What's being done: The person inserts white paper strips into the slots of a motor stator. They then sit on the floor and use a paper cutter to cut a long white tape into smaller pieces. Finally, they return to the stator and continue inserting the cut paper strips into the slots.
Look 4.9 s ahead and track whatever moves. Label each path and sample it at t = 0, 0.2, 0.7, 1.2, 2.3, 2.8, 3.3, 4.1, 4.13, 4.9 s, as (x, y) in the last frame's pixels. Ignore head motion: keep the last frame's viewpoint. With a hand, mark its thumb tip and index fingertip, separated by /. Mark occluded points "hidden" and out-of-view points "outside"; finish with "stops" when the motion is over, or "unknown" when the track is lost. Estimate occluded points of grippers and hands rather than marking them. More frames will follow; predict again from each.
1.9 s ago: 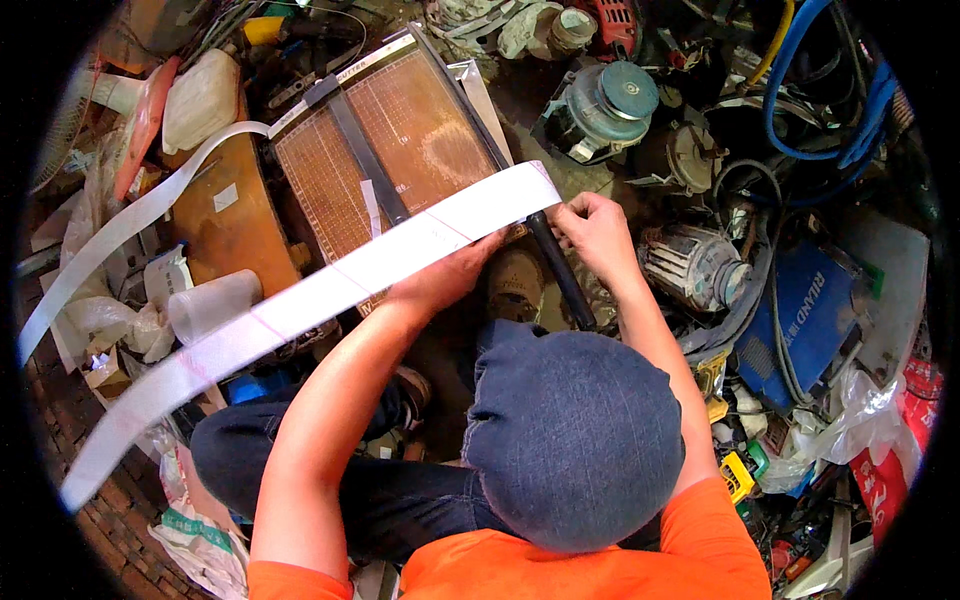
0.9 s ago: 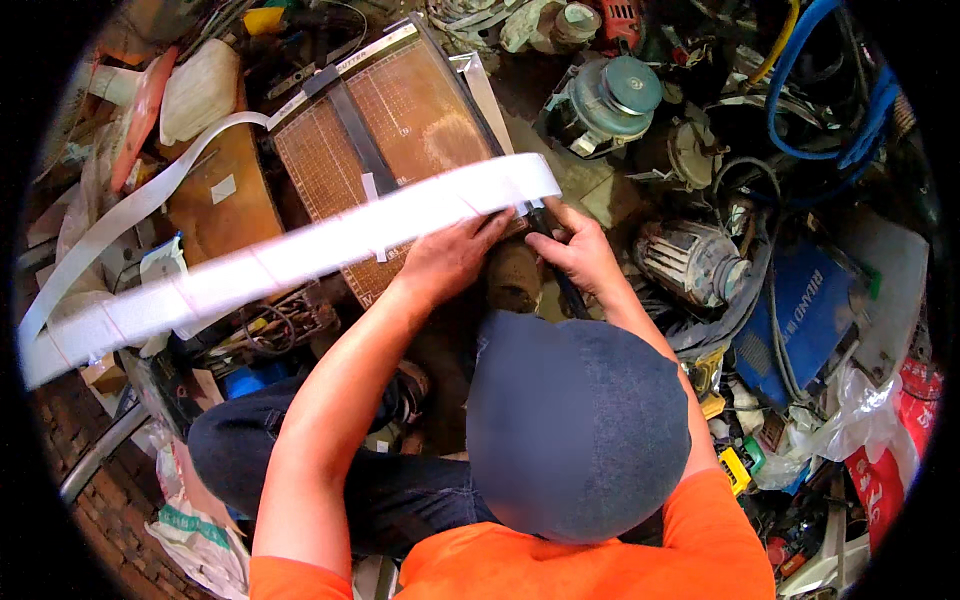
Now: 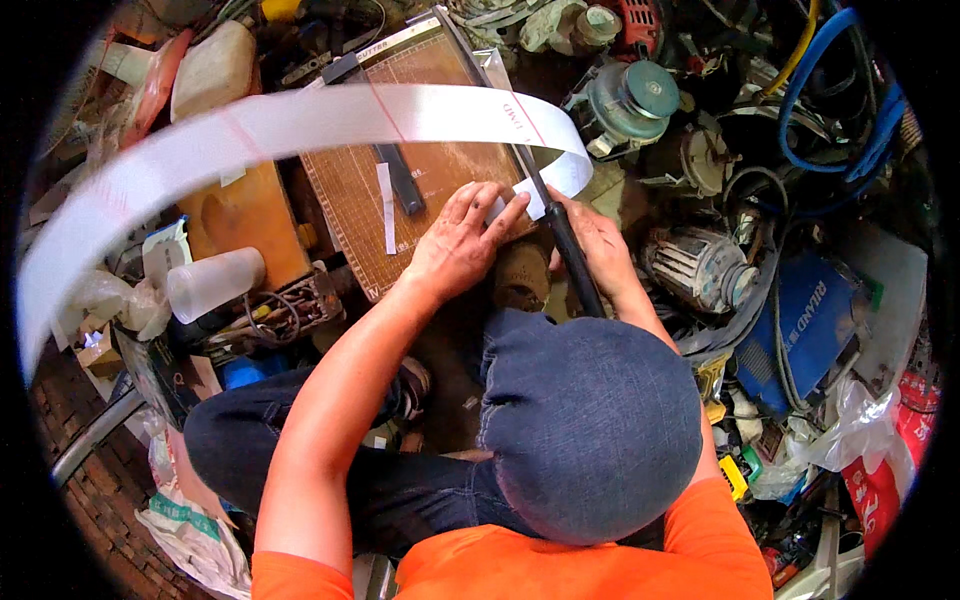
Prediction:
long white paper tape with red marks: (330, 115) (388, 336) (361, 86) (343, 258) (353, 239) (346, 296) (249, 216) (281, 486) (264, 479) hidden
paper cutter blade arm with black handle: (552, 213) (556, 224) (549, 210) (549, 208) (553, 229) (544, 215) (546, 211) (513, 150) stops
left hand: (489, 240)/(513, 196) (498, 247)/(512, 209) (492, 238)/(518, 202) (486, 244)/(510, 207) (481, 247)/(502, 216) (494, 239)/(511, 208) (499, 245)/(515, 220) (482, 263)/(480, 230) (472, 273)/(469, 238) (125, 141)/(120, 140)
right hand: (564, 210)/(543, 196) (556, 209)/(537, 204) (547, 207)/(547, 196) (554, 205)/(552, 193) (558, 203)/(555, 203) (553, 222)/(555, 185) (551, 227)/(554, 200) (554, 202)/(560, 191) (547, 199)/(552, 188) (179, 362)/(193, 363)

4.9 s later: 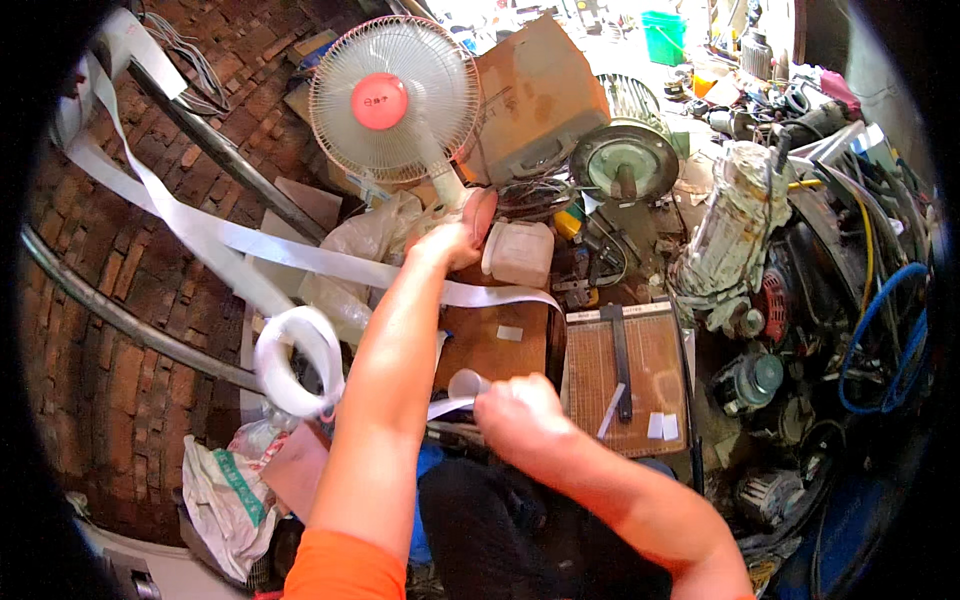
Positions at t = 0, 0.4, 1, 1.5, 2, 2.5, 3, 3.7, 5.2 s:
long white paper tape with red marks: (262, 295) (345, 266) (368, 289) (377, 266) (464, 332) (467, 331) (475, 337) (464, 340) (478, 338)
pink and white desk fan: (411, 127) (413, 127) (410, 130) (407, 151) (407, 156) (403, 150) (409, 141) (406, 135) (451, 125)
left hand: (467, 254)/(454, 244) (453, 200)/(433, 184) (446, 170)/(447, 178) (453, 191)/(451, 193) (451, 195)/(448, 196) (447, 196)/(443, 196) (448, 207)/(436, 198) (456, 213)/(442, 213) (494, 181)/(487, 182)
right hand: (488, 423)/(493, 429) (522, 396)/(525, 396) (535, 388)/(536, 388) (522, 388)/(528, 391) (523, 406)/(525, 406) (524, 406)/(527, 404) (536, 429)/(541, 431) (545, 438)/(548, 433) (542, 416)/(544, 413)

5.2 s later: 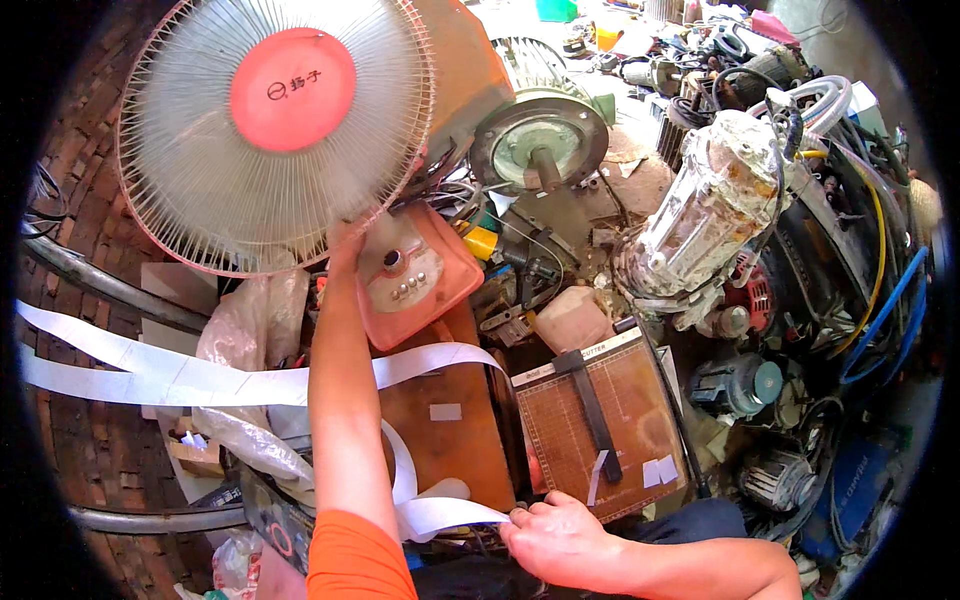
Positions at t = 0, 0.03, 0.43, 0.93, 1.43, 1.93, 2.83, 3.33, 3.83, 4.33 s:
long white paper tape with red marks: (403, 468) (403, 468) (390, 479) (487, 429) (536, 519) (541, 369) (572, 398) (554, 439) (560, 425) (562, 420)
pink and white desk fan: (307, 150) (306, 150) (292, 161) (298, 170) stops
paper cutter blade arm with black handle: (686, 442) (686, 442) (686, 442) (686, 442) (686, 442) (686, 442) (685, 469) stops
left hand: (367, 214)/(359, 215) (370, 213)/(362, 214) (387, 292)/(375, 265) (624, 548)/(628, 517) (653, 503)/(664, 475) (647, 499)/(669, 463) (641, 489)/(664, 465) stops
right hand: (520, 541)/(519, 534) (521, 540)/(521, 533) (528, 514)/(529, 510) (713, 389)/(694, 373) (702, 438)/(700, 424) (694, 448)/(693, 433) (682, 458)/(682, 447) (682, 462)/(680, 452) stops

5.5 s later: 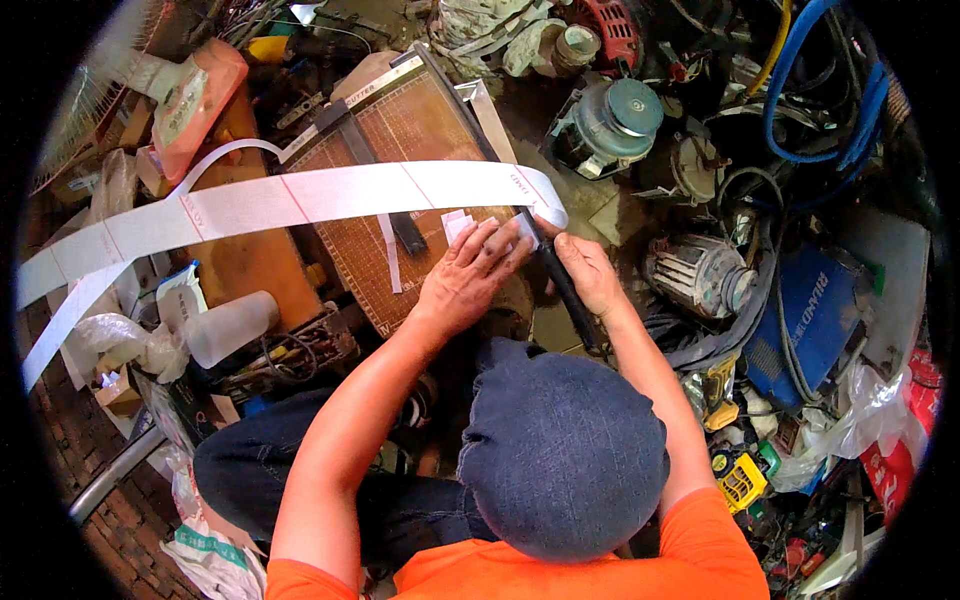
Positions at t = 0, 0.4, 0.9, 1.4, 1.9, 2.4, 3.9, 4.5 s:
long white paper tape with red marks: (338, 192) (347, 207) (348, 197) (343, 189) (338, 212) (337, 195) (317, 212) (340, 173)
right hand: (554, 241)/(537, 226) (550, 234)/(546, 218) (546, 233)/(541, 219) (547, 234)/(544, 219) (554, 236)/(551, 233) (547, 234)/(545, 219) (543, 253)/(556, 221) (590, 234)/(589, 218)

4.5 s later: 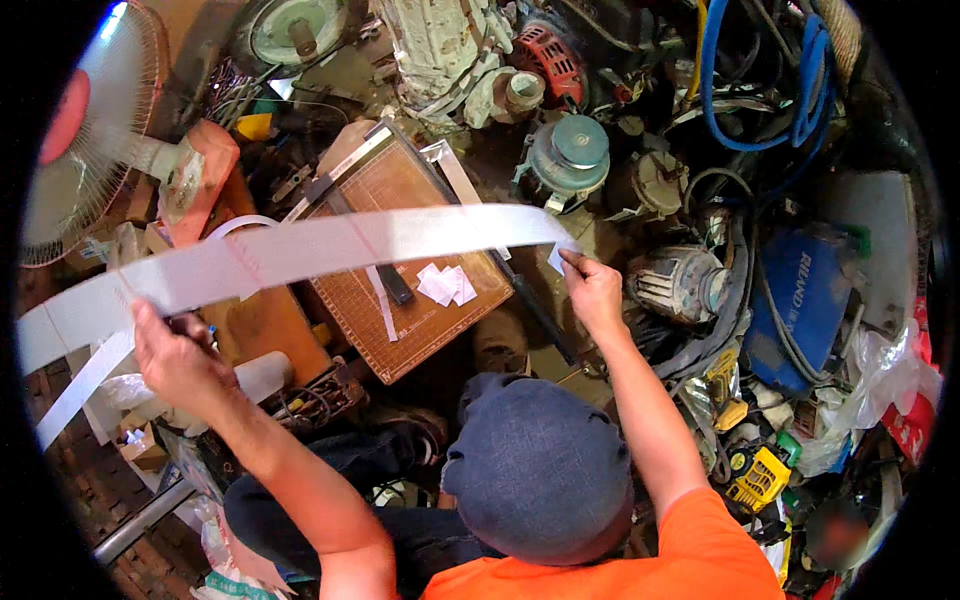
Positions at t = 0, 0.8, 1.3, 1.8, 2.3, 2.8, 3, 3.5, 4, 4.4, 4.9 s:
long white paper tape with red marks: (330, 244) (357, 231) (361, 233) (376, 240) (376, 242) (374, 241) (374, 241) (372, 247) (374, 246) (354, 251) (307, 282)
bunch of small white paper pieces: (446, 285) (458, 276) (433, 276) (435, 280) (435, 280) (435, 280) (435, 280) (435, 280) (435, 280) (447, 283) (462, 310)
left hand: (140, 305)/(152, 294) (491, 302)/(480, 262) (490, 320)/(484, 275) (480, 315)/(493, 283) (480, 316)/(494, 286) (479, 318)/(492, 286) (481, 318)/(493, 286) (482, 316)/(495, 286) (482, 314)/(496, 283) (467, 309)/(473, 267) (475, 335)/(493, 308)
right hand: (566, 266)/(564, 251) (545, 280)/(536, 260) (538, 281)/(527, 263) (520, 272)/(518, 248) (517, 275)/(513, 254) (517, 277)/(512, 259) (514, 276)/(512, 252) (524, 284)/(524, 241) (518, 287)/(524, 251) (515, 287)/(531, 252) (603, 273)/(604, 235)

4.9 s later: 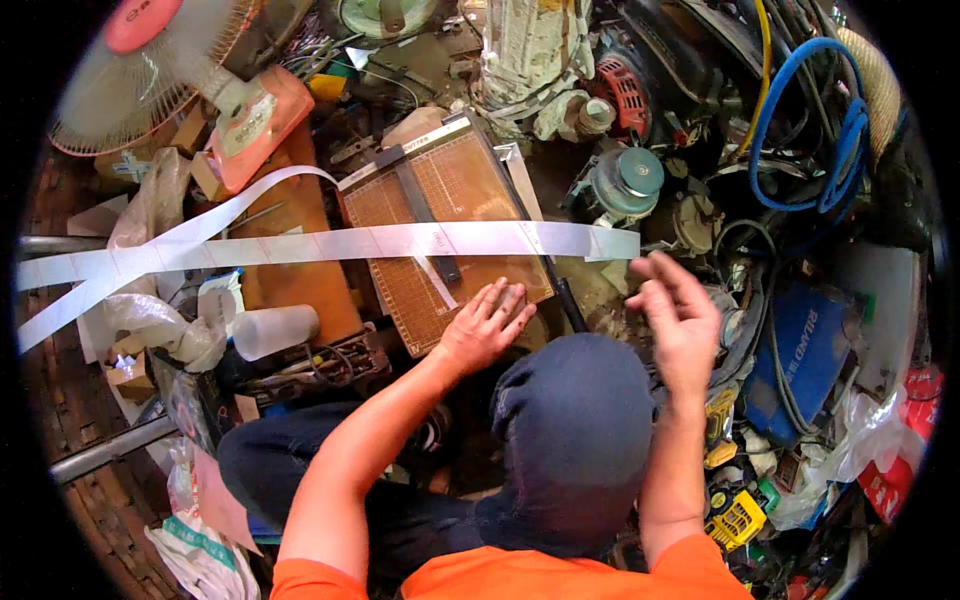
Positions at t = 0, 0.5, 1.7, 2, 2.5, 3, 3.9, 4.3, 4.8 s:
bunch of small white paper pieces: (502, 301) (454, 212) hidden hidden hidden hidden hidden hidden hidden
left hand: (507, 328)/(530, 306) (467, 213)/(479, 203) unknown
right hand: (649, 285)/(654, 254) (533, 247)/(537, 190) unknown

